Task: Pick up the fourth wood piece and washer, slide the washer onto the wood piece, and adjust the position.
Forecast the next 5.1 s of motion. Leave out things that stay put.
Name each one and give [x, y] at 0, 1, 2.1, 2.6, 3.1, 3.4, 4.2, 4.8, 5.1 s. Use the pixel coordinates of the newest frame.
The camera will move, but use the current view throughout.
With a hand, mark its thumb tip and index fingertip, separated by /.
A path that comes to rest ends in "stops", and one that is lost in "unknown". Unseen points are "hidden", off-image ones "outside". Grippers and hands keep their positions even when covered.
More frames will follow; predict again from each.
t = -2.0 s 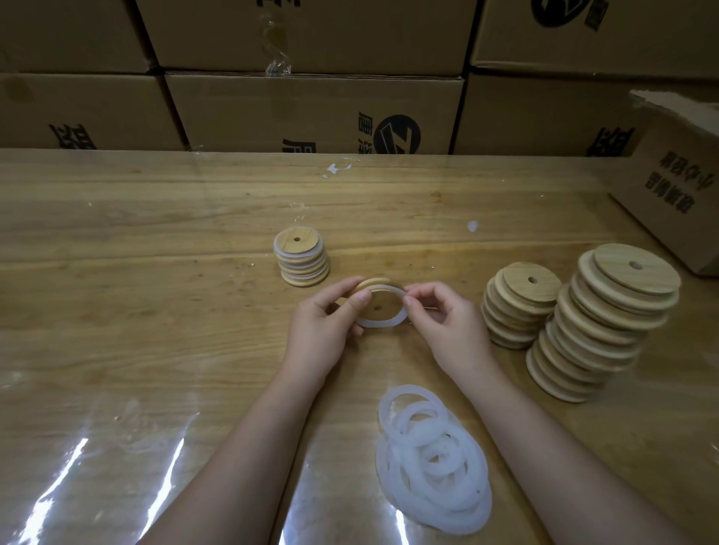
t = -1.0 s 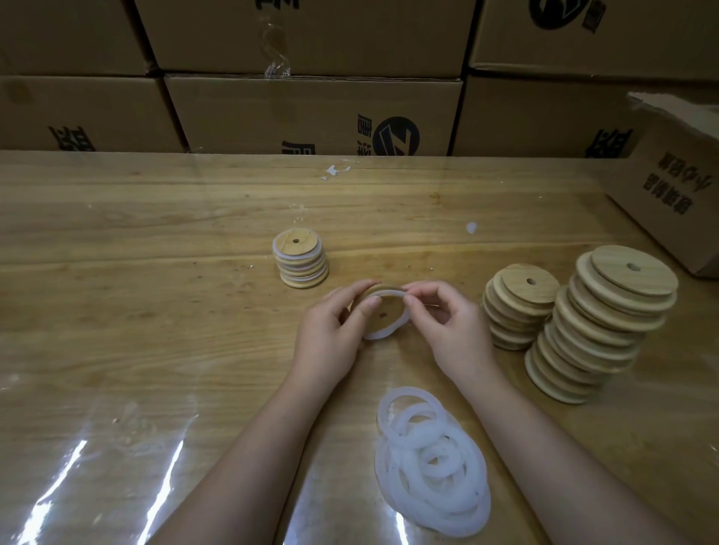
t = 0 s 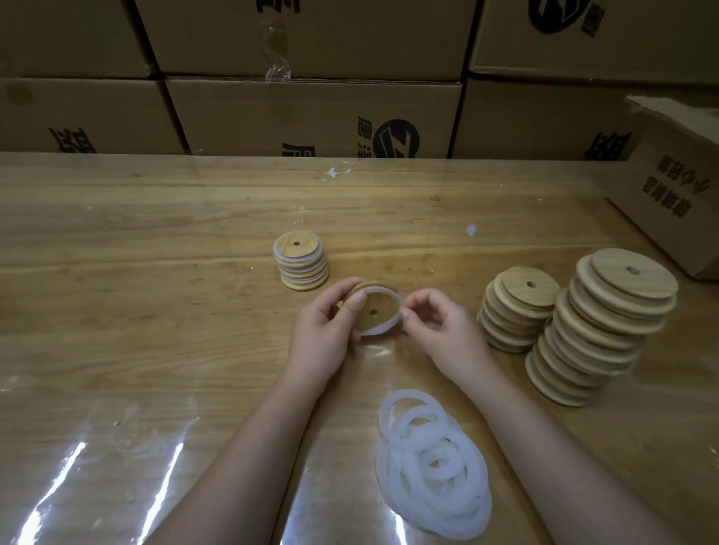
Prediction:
round wooden lid with hole: [374, 308] [382, 307] [384, 309] [387, 308] [380, 306] [383, 311] [385, 309] [370, 292] [384, 300]
white silicone washer ring: [376, 311] [387, 310] [385, 313] [388, 309] [381, 309] [384, 311] [386, 310] [372, 294] [384, 301]
left hand: [360, 292]/[366, 279] [377, 303]/[379, 289] [384, 306]/[384, 288] [382, 307]/[383, 286] [371, 301]/[375, 285] [379, 303]/[378, 292] [377, 304]/[374, 286] [350, 285]/[353, 278] [375, 297]/[360, 300]
right hand: [398, 313]/[399, 312] [409, 300]/[410, 300] [406, 304]/[408, 301] [412, 303]/[411, 300] [404, 307]/[404, 305] [408, 303]/[408, 301] [410, 301]/[405, 299] [399, 306]/[397, 304] [411, 298]/[410, 297]

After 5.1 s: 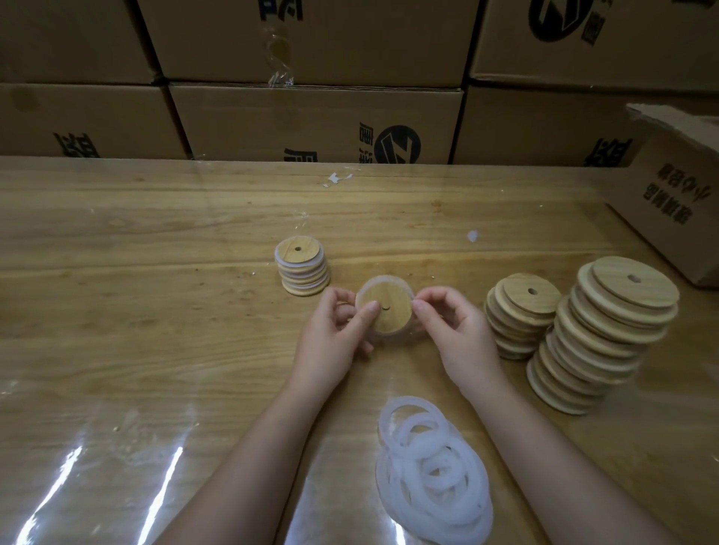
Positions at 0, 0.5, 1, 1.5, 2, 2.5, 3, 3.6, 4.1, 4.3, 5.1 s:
round wooden lid with hole: [385, 306] [386, 305] [391, 296] [380, 292] [380, 291] [292, 255] [271, 252] [297, 239] [307, 242] [306, 244] hidden
white silicone washer ring: [385, 307] [386, 306] [392, 298] [381, 293] [380, 292] [293, 257] [273, 254] [298, 243] [310, 248] [309, 249] hidden
left hand: [376, 303]/[361, 306] [379, 316]/[365, 311] [378, 317]/[363, 310] [375, 303]/[355, 285] [364, 300]/[351, 304] [279, 268]/[263, 271] [259, 266]/[251, 270] [276, 232]/[268, 243] [315, 269]/[314, 230] [315, 260]/[312, 235] [322, 265]/[324, 240]
right hand: [412, 304]/[411, 303] [413, 306]/[408, 301] [411, 311]/[417, 292] [401, 313]/[403, 310] [400, 315]/[403, 314] [398, 316]/[396, 323] stops

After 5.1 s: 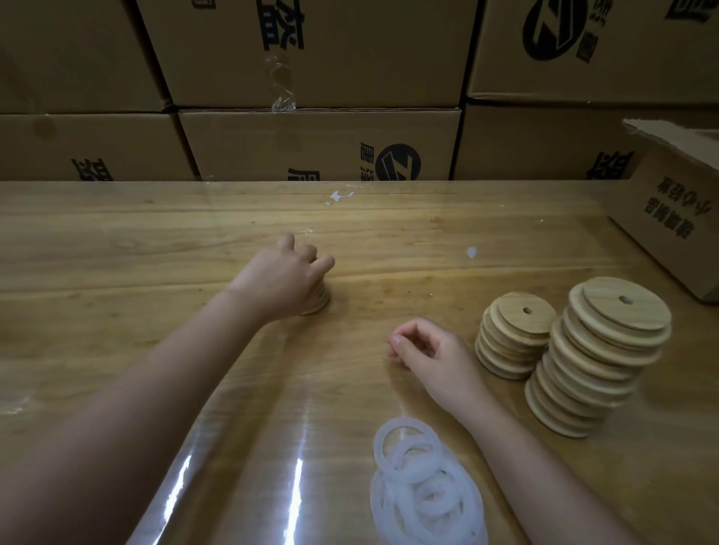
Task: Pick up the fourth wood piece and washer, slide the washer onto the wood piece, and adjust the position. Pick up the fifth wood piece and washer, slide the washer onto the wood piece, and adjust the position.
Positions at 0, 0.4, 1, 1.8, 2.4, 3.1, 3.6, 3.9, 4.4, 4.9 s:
round wooden lid with hole: hidden hidden [290, 258] [320, 271] [302, 266] stops
round wooden lid with hole: [525, 314] [525, 314] [525, 314] [525, 314] [522, 312] [369, 312] [388, 321] [393, 319] [396, 325] [399, 329]
white silicone washer ring: [407, 449] [407, 449] [407, 449] [407, 449] [407, 449] [407, 449] [381, 378] [388, 355] [395, 339] [399, 335]
left hand: [321, 284]/[322, 259] [326, 278]/[324, 258] [316, 260]/[298, 237] [346, 279]/[334, 247] [530, 306]/[486, 308] [362, 318]/[354, 316] [380, 326]/[377, 308] [385, 328]/[385, 310] [394, 333]/[376, 329] [383, 325]/[380, 326]
right hand: [392, 338]/[388, 346] [392, 338]/[388, 347] [392, 338]/[389, 346] [391, 337]/[387, 347] [414, 340]/[416, 318] [388, 413]/[377, 403] [387, 355]/[387, 352] [399, 333]/[397, 332] [410, 325]/[410, 324] [412, 323]/[412, 321]

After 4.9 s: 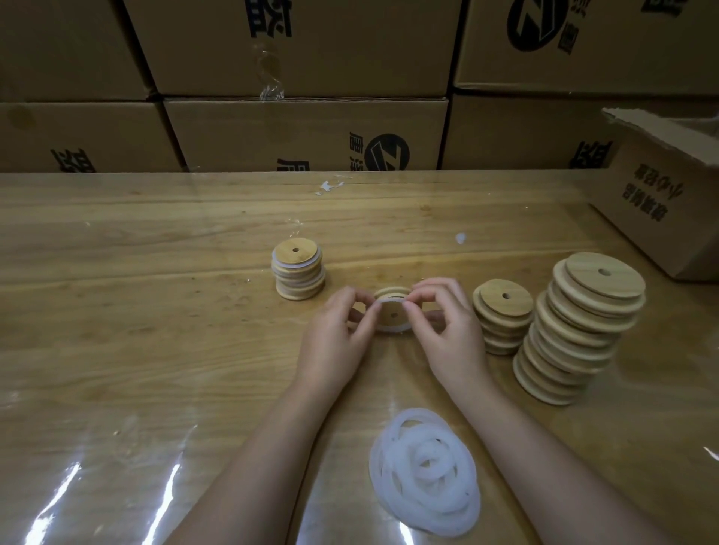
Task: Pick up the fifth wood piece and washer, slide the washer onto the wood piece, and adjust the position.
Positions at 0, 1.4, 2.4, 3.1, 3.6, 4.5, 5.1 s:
left hand: [377, 306]/[374, 308] [366, 299]/[369, 302] [365, 297]/[370, 303] [359, 295]/[363, 301] [354, 297]/[359, 305] [360, 298]/[361, 304] [377, 304]/[377, 292]

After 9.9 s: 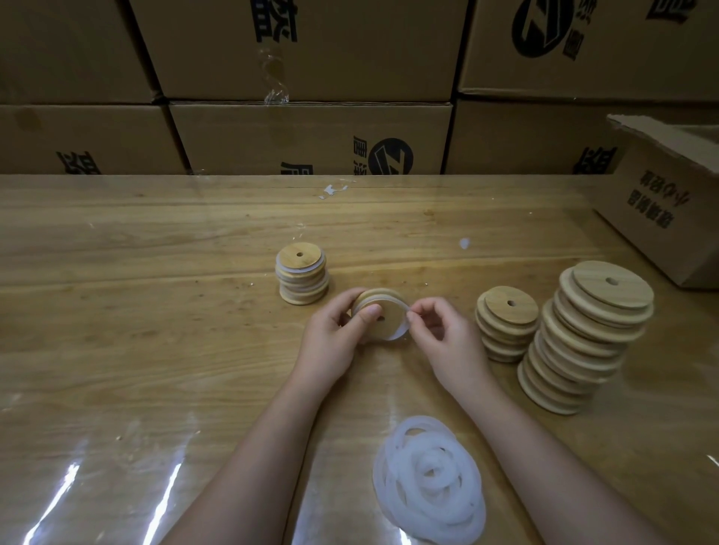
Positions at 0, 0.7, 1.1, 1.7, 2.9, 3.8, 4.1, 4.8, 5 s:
round wooden lid with hole: [381, 315] [388, 316] [386, 316] [390, 318] [401, 299] [389, 298] [387, 294] [285, 255] [287, 261]
white silicone washer ring: [383, 317] [389, 319] [387, 318] [390, 319] [401, 301] [389, 299] [387, 294] [285, 258] [287, 263]
left hand: [377, 307]/[381, 299] [385, 310]/[382, 295] [380, 307]/[379, 290] [375, 307]/[377, 303] [372, 305]/[376, 310] [368, 313]/[372, 275] [364, 302]/[372, 268] [277, 261]/[260, 263] [279, 266]/[263, 268]
right hand: [407, 316]/[407, 316] [409, 316]/[410, 313] [410, 312]/[409, 311] [413, 309]/[409, 306] [428, 301]/[424, 302] [405, 317]/[405, 330] [402, 319]/[402, 329] stops

